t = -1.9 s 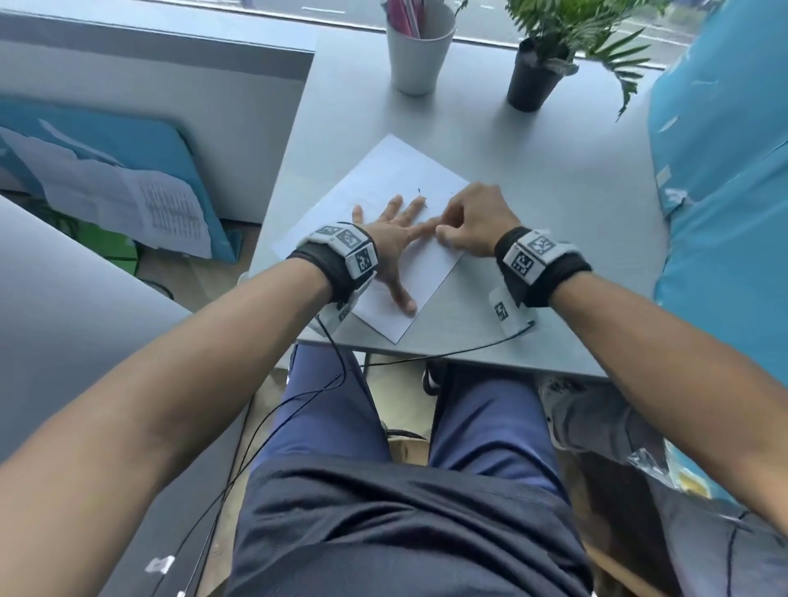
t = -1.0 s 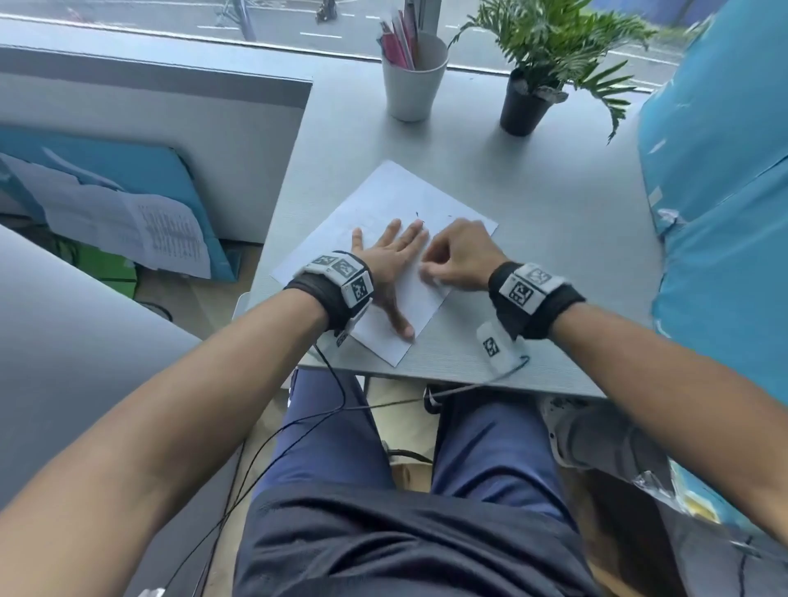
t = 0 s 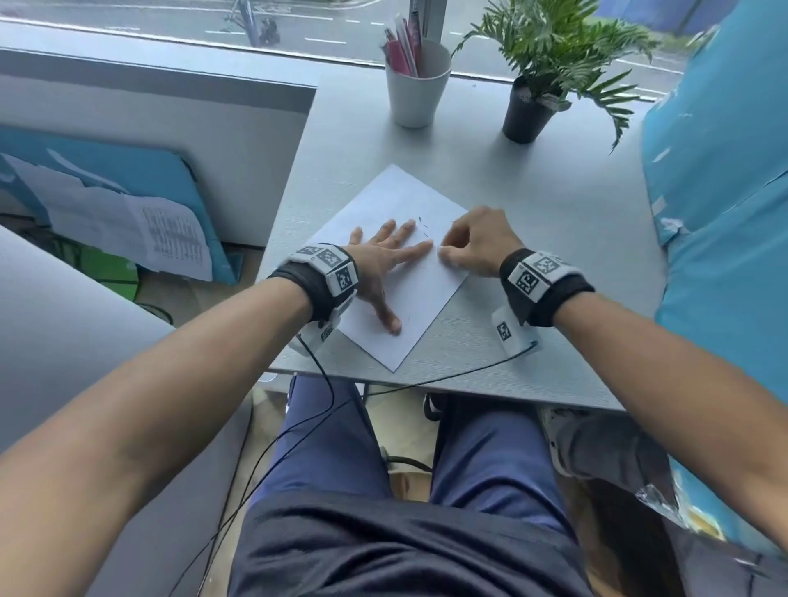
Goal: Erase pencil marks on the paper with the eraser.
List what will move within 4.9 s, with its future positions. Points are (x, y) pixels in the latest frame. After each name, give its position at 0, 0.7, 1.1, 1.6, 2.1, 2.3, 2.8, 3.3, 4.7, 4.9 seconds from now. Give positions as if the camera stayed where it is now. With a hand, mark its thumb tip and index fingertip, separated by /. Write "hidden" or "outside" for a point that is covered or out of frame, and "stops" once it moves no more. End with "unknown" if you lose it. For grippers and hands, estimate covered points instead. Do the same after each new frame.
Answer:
small white eraser: (441, 252) (425, 260) (430, 253) (434, 242) (392, 302) (419, 248) (421, 240) (422, 249) (417, 247) (408, 263)
left hand: (394, 335)/(426, 240) (393, 340)/(420, 235) (394, 342)/(421, 236) (395, 344)/(423, 235) (384, 331)/(416, 235) (384, 330)/(414, 234) (382, 332)/(415, 231) (382, 334)/(412, 228) stops
right hand: (442, 254)/(444, 255) (428, 261)/(432, 266) (431, 256)/(434, 260) (437, 242)/(439, 245) (396, 302)/(399, 308) (423, 251)/(423, 254) (425, 242)/(425, 242) (426, 248)/(428, 252) (419, 249)/(422, 252) (411, 262)/(416, 270)

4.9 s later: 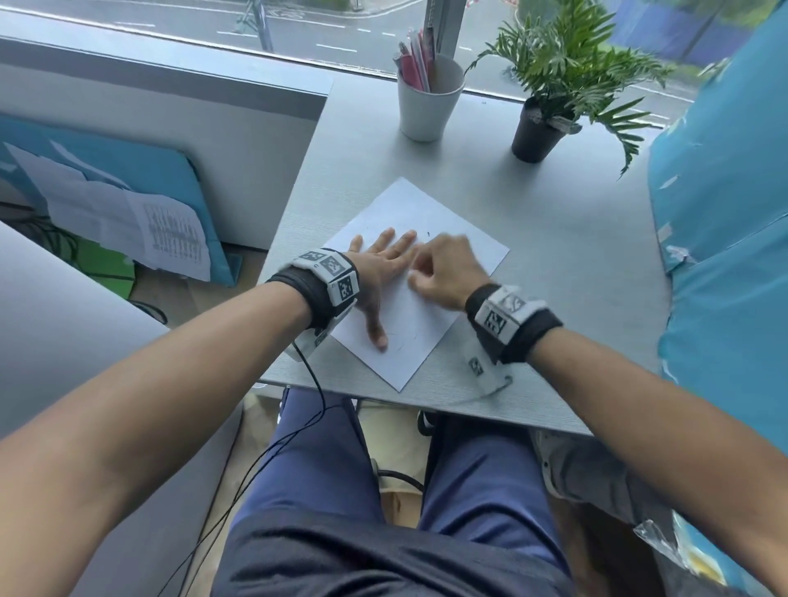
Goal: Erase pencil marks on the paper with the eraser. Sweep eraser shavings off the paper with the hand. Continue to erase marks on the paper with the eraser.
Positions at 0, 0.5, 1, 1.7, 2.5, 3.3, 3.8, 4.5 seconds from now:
small white eraser: (411, 278) (397, 307) (469, 273) (484, 267) hidden hidden hidden hidden
dark eraser shavings: (428, 234) (428, 234) (428, 234) (428, 234) hidden (365, 188) (350, 185) (350, 185)
left hand: (382, 350)/(415, 240) (383, 351)/(417, 239) (389, 327)/(397, 253) (446, 320)/(464, 275) (400, 248)/(377, 193) (441, 251)/(430, 193) (410, 254)/(395, 197) (395, 294)/(400, 221)
right hand: (415, 277)/(419, 286) (401, 304)/(405, 312) (465, 280)/(465, 280) (477, 274)/(476, 269) (478, 266)/(476, 264) (476, 269)/(475, 266) (475, 273)/(474, 269) (479, 277)/(476, 273)

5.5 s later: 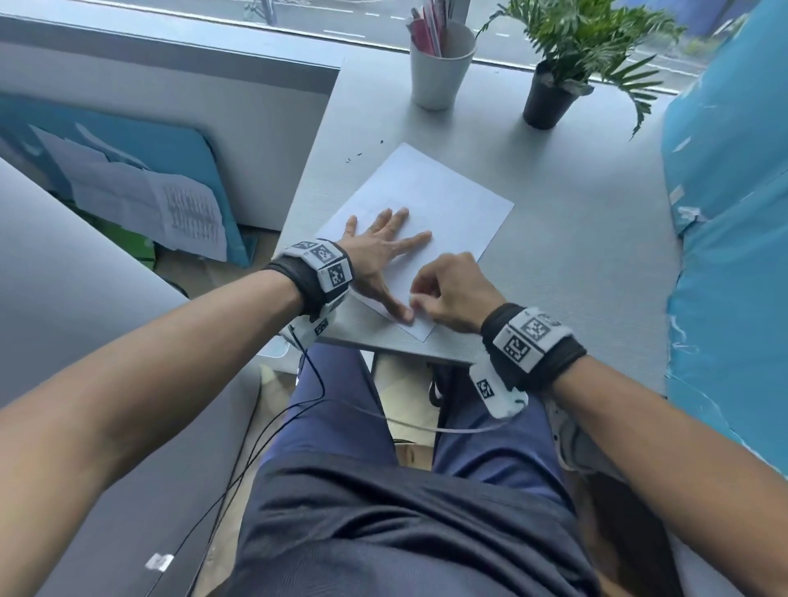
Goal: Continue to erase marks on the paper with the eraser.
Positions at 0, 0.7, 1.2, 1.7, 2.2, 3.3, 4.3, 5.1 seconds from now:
small white eraser: (414, 303) (430, 286) (426, 300) (425, 304) (447, 268) (429, 273) (475, 255) (439, 296)
left hand: (410, 324)/(428, 230) (410, 332)/(427, 229) (410, 335)/(439, 237) (412, 338)/(441, 238) (412, 338)/(441, 237) (409, 342)/(440, 239) (434, 317)/(465, 241) (433, 326)/(465, 237)
right hand: (415, 299)/(417, 299) (433, 284)/(434, 285) (430, 298)/(432, 300) (426, 302)/(428, 303) (448, 266)/(449, 268) (431, 275)/(431, 273) (474, 253)/(478, 252) (439, 296)/(445, 298)

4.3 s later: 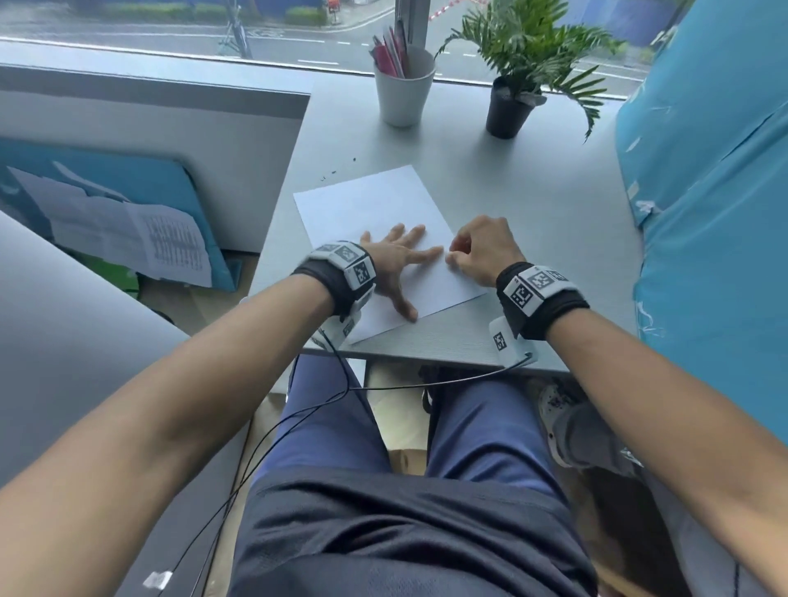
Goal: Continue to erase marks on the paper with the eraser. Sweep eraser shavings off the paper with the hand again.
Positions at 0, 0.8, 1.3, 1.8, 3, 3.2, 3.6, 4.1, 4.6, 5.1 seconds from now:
small white eraser: (449, 259) (418, 300) (441, 265) (409, 305) (451, 276) hidden hidden hidden hidden hidden
left hand: (415, 321)/(439, 246) (414, 329)/(439, 243) (418, 330)/(440, 242) (412, 336)/(439, 244) (421, 302)/(431, 250) (398, 252)/(403, 211) (388, 303)/(409, 263) (374, 261)/(381, 209) (365, 229)/(348, 186) (403, 311)/(398, 244)
right hand: (449, 257)/(452, 256) (418, 300)/(424, 301) (443, 264)/(446, 265) (408, 305)/(414, 307) (442, 272)/(448, 271) (444, 271)/(447, 269) (446, 272)/(449, 268) (449, 275)/(448, 273) (445, 277)/(448, 275) (441, 286)/(439, 287)

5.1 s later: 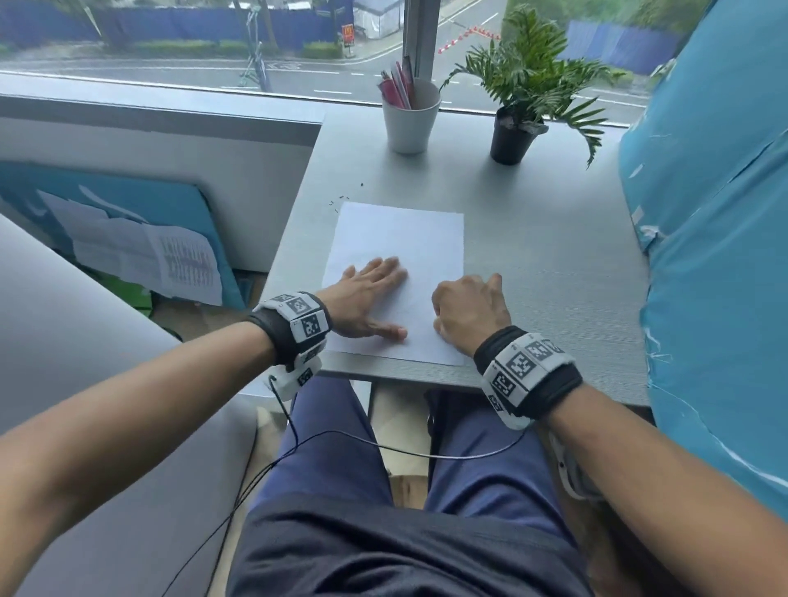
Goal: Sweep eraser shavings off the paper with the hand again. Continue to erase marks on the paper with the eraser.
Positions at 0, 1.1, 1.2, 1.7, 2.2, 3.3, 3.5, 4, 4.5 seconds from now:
small white eraser: hidden (445, 290) (434, 303) (437, 298) (420, 315) (431, 318) (451, 295) (429, 331) (461, 285)
left hand: (406, 334)/(402, 267) (426, 349)/(444, 265) (429, 348)/(445, 265) (429, 354)/(445, 265) (433, 357)/(445, 262) (435, 361)/(450, 262) (435, 360)/(450, 262) (429, 366)/(451, 265) (424, 367)/(454, 268)
right hand: (444, 309)/(442, 310) (443, 288)/(446, 288) (433, 299)/(437, 302) (436, 298)/(444, 297) (424, 313)/(427, 316) (432, 320)/(440, 320) (449, 292)/(456, 293) (432, 332)/(440, 333) (460, 285)/(466, 286)

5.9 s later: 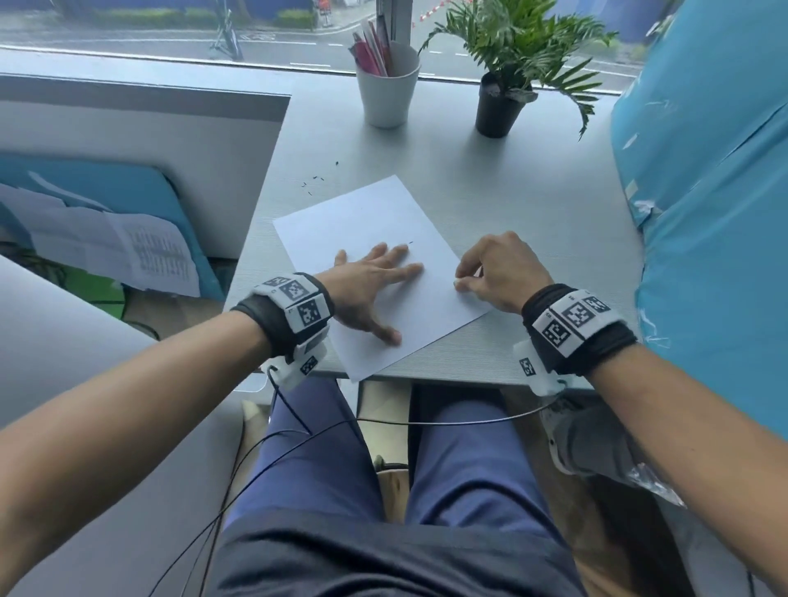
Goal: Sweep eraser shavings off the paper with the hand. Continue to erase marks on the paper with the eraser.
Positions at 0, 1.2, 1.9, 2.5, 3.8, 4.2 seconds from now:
small white eraser: (468, 278) (423, 266) (418, 291) (405, 295) (394, 297) (456, 263)
left hand: (402, 342)/(419, 261) (398, 353)/(420, 252) (399, 353)/(418, 252) (402, 355)/(420, 248) (403, 354)/(422, 246) (405, 330)/(411, 247)
right hand: (455, 284)/(456, 280) (420, 269)/(428, 269) (417, 291)/(422, 287) (402, 296)/(409, 296) (394, 302)/(403, 303) (440, 274)/(448, 270)

